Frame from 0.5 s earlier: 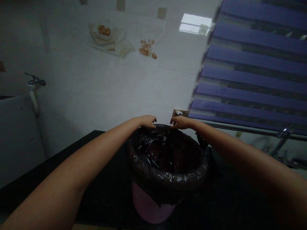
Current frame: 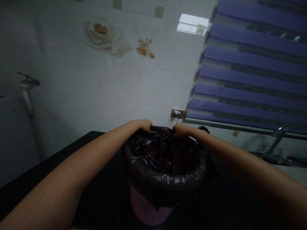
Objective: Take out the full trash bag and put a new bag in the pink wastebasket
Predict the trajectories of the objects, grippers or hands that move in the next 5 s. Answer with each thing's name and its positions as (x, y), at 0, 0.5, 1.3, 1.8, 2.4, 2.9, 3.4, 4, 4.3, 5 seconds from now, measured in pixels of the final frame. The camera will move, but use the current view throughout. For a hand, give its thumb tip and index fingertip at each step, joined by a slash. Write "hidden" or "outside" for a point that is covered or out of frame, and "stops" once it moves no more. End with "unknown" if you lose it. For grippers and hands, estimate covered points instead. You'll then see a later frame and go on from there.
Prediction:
black bin liner: (165, 162) (164, 163) (165, 164) (165, 164) (164, 163) (164, 163) (163, 163) (164, 164) (164, 164) (160, 170)
left hand: (150, 134)/(151, 132) (150, 135)/(152, 133) (151, 135)/(154, 133) (143, 117)/(147, 120) (135, 128)/(142, 126) (134, 131)/(138, 123) (120, 134)/(127, 127) (122, 146)/(123, 132) (121, 148)/(121, 131) (137, 173)/(130, 145)

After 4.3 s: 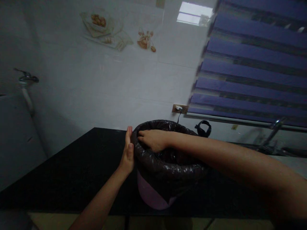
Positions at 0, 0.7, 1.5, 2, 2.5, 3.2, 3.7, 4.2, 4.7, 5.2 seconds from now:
black bin liner: (171, 157) (169, 162) (169, 160) (169, 151) (170, 150) (184, 155) (180, 159) (173, 157) (167, 157) (164, 157)
left hand: (130, 143)/(128, 126) (150, 165)/(142, 139) (155, 179)/(141, 147) (167, 172)/(171, 157) (166, 173)/(169, 161) (179, 161)/(186, 154) (197, 166)/(202, 175) (187, 153)/(185, 155) (191, 152)/(191, 148) unknown
right hand: (145, 147)/(140, 141) (148, 153)/(146, 152) (156, 150)/(154, 149) (175, 176)/(170, 170) (177, 185)/(171, 170) (223, 171)/(215, 167) (221, 184)/(209, 182) (225, 169)/(220, 173) (203, 149)/(194, 135) unknown

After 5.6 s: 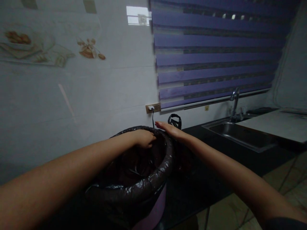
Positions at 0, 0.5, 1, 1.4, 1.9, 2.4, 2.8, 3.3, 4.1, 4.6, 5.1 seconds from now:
pink wastebasket: (138, 195) (138, 195) (138, 195) (138, 195) (138, 195) (138, 195) (138, 188) (134, 169) (137, 189) (142, 205) (140, 211)
black bin liner: (132, 170) (133, 170) (134, 169) (134, 170) (134, 166) (133, 163) (133, 163) (128, 164) (129, 194) (131, 215) (130, 218)
left hand: (151, 146)/(153, 143) (151, 149)/(153, 145) (146, 144)/(148, 144) (146, 147)/(149, 146) (133, 138)/(138, 138) (91, 152)/(93, 159) (93, 157)/(94, 163) (85, 163)/(85, 164) (69, 204)/(79, 194) outside/(77, 208) outside/(80, 214)
right hand: (159, 124)/(154, 123) (156, 130)/(150, 133) (155, 121)/(149, 126) (153, 125)/(148, 129) (158, 123)/(155, 127) (162, 134)/(165, 139) (161, 137)/(163, 140) (161, 141)/(167, 141) (173, 159)/(173, 152) (150, 139)/(150, 127) (137, 136)/(136, 130)

